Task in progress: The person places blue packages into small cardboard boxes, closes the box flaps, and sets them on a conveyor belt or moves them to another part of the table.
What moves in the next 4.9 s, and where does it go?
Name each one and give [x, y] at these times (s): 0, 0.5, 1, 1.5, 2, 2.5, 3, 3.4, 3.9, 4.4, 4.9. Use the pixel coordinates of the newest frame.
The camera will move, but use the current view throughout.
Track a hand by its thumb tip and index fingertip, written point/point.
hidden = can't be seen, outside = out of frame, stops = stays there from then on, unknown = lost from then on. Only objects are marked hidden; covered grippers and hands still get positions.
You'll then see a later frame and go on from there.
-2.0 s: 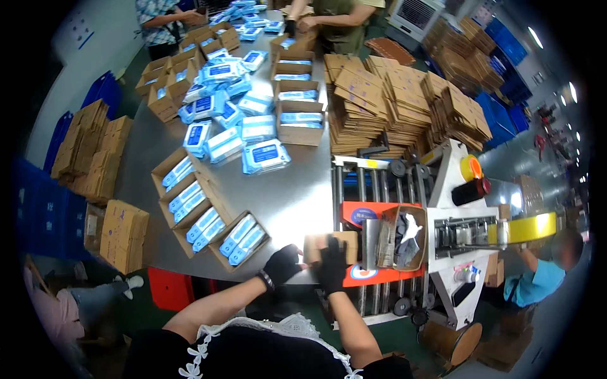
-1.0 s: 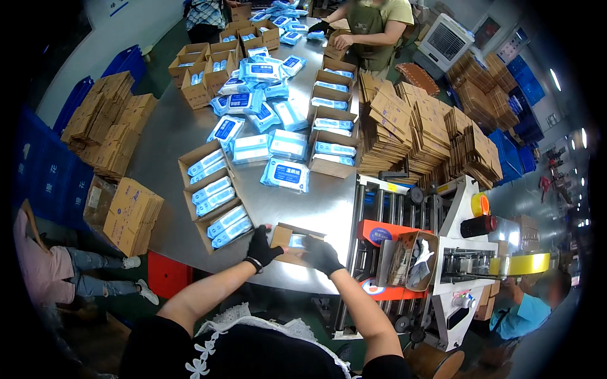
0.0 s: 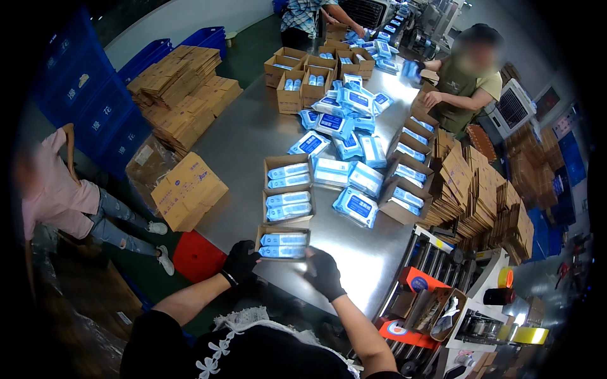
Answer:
small cardboard box of wipes: [283, 244] [279, 236] [361, 287] [401, 303] hidden hidden hidden hidden hidden hidden hidden
small cardboard box of wipes: [287, 205] [287, 205] [287, 205] [288, 196] [300, 249] [310, 246] [376, 293] [399, 304] hidden hidden hidden
small cardboard box of wipes: [287, 174] [287, 174] [287, 174] [287, 174] [287, 174] [287, 174] [288, 168] [286, 217] [296, 262] [300, 251] [387, 294]
left hand: [259, 261]/[257, 256] [270, 246]/[264, 229] [356, 279]/[359, 271] [274, 216]/[271, 207] [277, 273]/[280, 266] [292, 239]/[294, 229] [298, 190]/[292, 172] [274, 226]/[276, 223] [283, 276]/[282, 269] [286, 247]/[275, 232] [319, 287]/[328, 266]
right hand: [304, 272]/[315, 249] [282, 251]/[289, 240] [338, 278]/[353, 267] [388, 288]/[394, 283] [295, 273]/[303, 256] [292, 235]/[300, 222] [349, 287]/[362, 274] [374, 300]/[387, 286] [295, 288]/[305, 268] [295, 252]/[298, 244] [361, 292]/[372, 280]

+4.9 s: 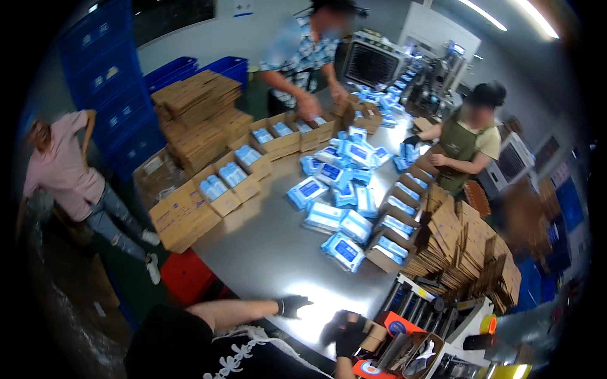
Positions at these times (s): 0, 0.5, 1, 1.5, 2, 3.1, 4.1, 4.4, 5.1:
small cardboard box of wipes: [216, 192] [210, 173] [207, 152] [270, 228] [301, 272] [358, 327] [380, 341] hidden hidden
small cardboard box of wipes: [237, 177] [232, 163] [233, 160] [284, 225] [295, 265] [295, 273] [299, 279] [299, 297] [338, 320]
small cardboard box of wipes: [252, 158] [252, 158] [256, 156] [281, 209] [280, 237] [285, 244] stops
small cardboard box of wipes: [265, 137] [265, 137] [269, 140] [282, 188] [275, 218] stops
small cardboard box of wipes: [284, 132] [284, 132] [285, 132] [287, 165] [275, 190] stops
left hand: [301, 321]/[312, 302] [233, 173]/[231, 167] [247, 195]/[245, 197] [301, 255]/[298, 258] [311, 289]/[310, 284] [315, 321]/[309, 305] [294, 299]/[291, 297] [284, 309]/[281, 294] [325, 317]/[331, 304]
right hand: [340, 329]/[352, 319] [339, 317]/[352, 303] [281, 140]/[287, 135] [290, 177]/[288, 176] [299, 226]/[305, 215] [322, 340]/[334, 331] [358, 328]/[369, 321] [308, 314]/[319, 313] [310, 305]/[326, 298]

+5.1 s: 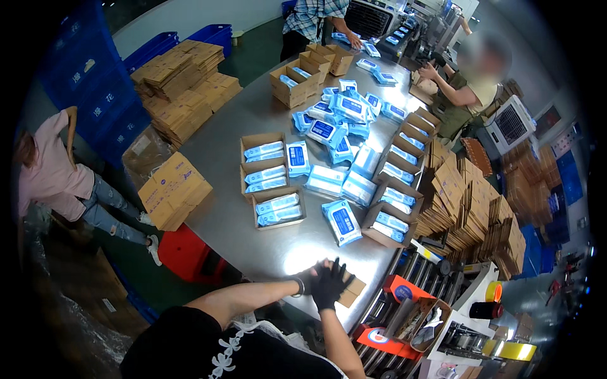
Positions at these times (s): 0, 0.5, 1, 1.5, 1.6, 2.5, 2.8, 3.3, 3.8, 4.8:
small cardboard box of wipes: [341, 286] [384, 309] hidden hidden hidden hidden hidden hidden hidden hidden
small cardboard box of wipes: [278, 209] [274, 219] [267, 237] [301, 263] [305, 263] [316, 269] [318, 269] [315, 269] [319, 267] [321, 268]
left hand: [328, 284]/[333, 269] [261, 238]/[255, 236] [258, 247]/[260, 225] [293, 265]/[295, 248] [292, 262]/[293, 247] [304, 270]/[318, 261] [307, 271]/[320, 262] [300, 272]/[312, 264] [306, 270]/[322, 261] [314, 271]/[318, 262]
right hand: [311, 272]/[327, 263] [355, 296]/[368, 286] [268, 247]/[273, 235] [275, 259]/[285, 247] [277, 261]/[286, 248] [382, 346]/[392, 351] [389, 335]/[400, 339] [386, 328]/[399, 330] [382, 295]/[396, 295] [296, 260]/[309, 248]

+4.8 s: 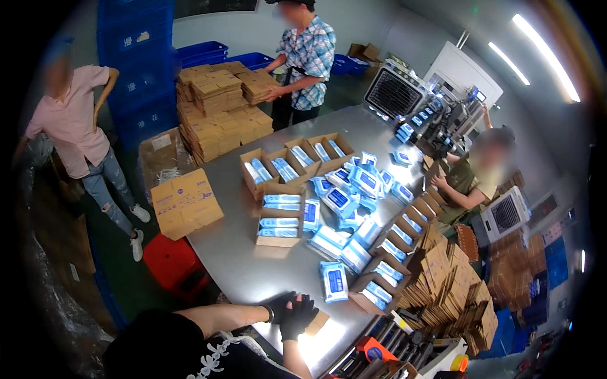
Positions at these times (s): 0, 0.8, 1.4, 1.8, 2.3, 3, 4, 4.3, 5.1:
small cardboard box of wipes: [307, 316] [297, 313] [334, 353] [352, 356] hidden hidden hidden hidden hidden
small cardboard box of wipes: [279, 228] [282, 229] [265, 227] [252, 256] [288, 282] [267, 288] [295, 319] [316, 340] hidden
small cardboard box of wipes: [282, 201] [287, 203] [271, 201] [258, 229] [295, 253] [276, 248] [276, 248] [276, 248] [285, 258]
left hand: [299, 317]/[304, 310] [274, 223]/[283, 206] [265, 207]/[267, 204] [253, 242]/[254, 236] [293, 279]/[293, 268] [256, 288]/[255, 286] [272, 306]/[274, 297] [296, 331]/[299, 322] [260, 254]/[250, 247]
right hand: [287, 304]/[301, 296] [269, 306]/[289, 295] [312, 340]/[334, 333] [331, 339]/[343, 336] [258, 267]/[264, 260] [286, 300]/[290, 302] [281, 321]/[301, 314] [298, 341]/[319, 337] [310, 280]/[318, 284]

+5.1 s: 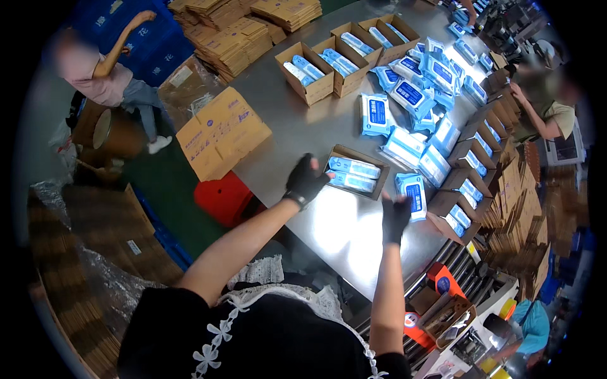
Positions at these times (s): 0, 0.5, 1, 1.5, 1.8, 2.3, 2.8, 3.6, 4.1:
small cardboard box of wipes: [354, 174] [320, 188] [323, 187] [330, 219] [357, 248] [398, 289] [393, 288] [434, 300] hidden
small cardboard box of wipes: [454, 219] [454, 219] [454, 219] [454, 219] [454, 219] [454, 219] [405, 250] [395, 237] [366, 250]
left hand: [324, 175]/[310, 168] [309, 203]/[302, 190] [312, 186]/[307, 169] [338, 206]/[339, 187] [356, 241]/[360, 221] [398, 283]/[403, 270] [388, 259]/[386, 255] [365, 244]/[367, 244] [351, 242]/[353, 236]
right hand: [385, 201]/[394, 204] [307, 204]/[318, 192] [327, 173]/[338, 166] [309, 225]/[336, 205] [355, 250]/[375, 242] [377, 293]/[396, 276] [365, 286]/[390, 271] [400, 290]/[418, 285] [356, 256]/[359, 258]

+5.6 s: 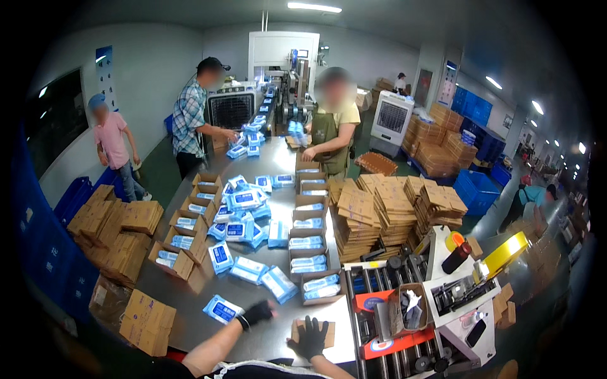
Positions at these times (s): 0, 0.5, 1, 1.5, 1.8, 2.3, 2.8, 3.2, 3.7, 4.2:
small cardboard box of wipes: [313, 334] [316, 333] [313, 330] [361, 321] [370, 324] hidden hidden hidden hidden hidden
small cardboard box of wipes: [322, 287] [322, 287] [322, 287] [320, 296] [303, 338] [300, 341] [304, 342] [361, 328] hidden hidden
small cardboard box of wipes: [308, 262] [308, 262] [308, 262] [307, 269] [296, 308] [299, 298] [299, 298] [299, 298] [300, 302] [295, 328]
left hand: [274, 318]/[273, 312] [117, 287]/[115, 272] [331, 236]/[328, 220] [313, 286]/[312, 284] [297, 323]/[297, 321] [292, 350]/[289, 345] [299, 349]/[290, 336] [299, 321]/[293, 310] [285, 316]/[282, 308] [287, 338]/[285, 327]
right hand: [287, 340]/[298, 321] [292, 340]/[302, 320] [293, 340]/[304, 323] [345, 329]/[353, 315] [321, 338]/[324, 338] [301, 346]/[304, 343] [300, 339]/[305, 333] [340, 337]/[350, 321] [303, 319]/[318, 312] [295, 341]/[299, 331]

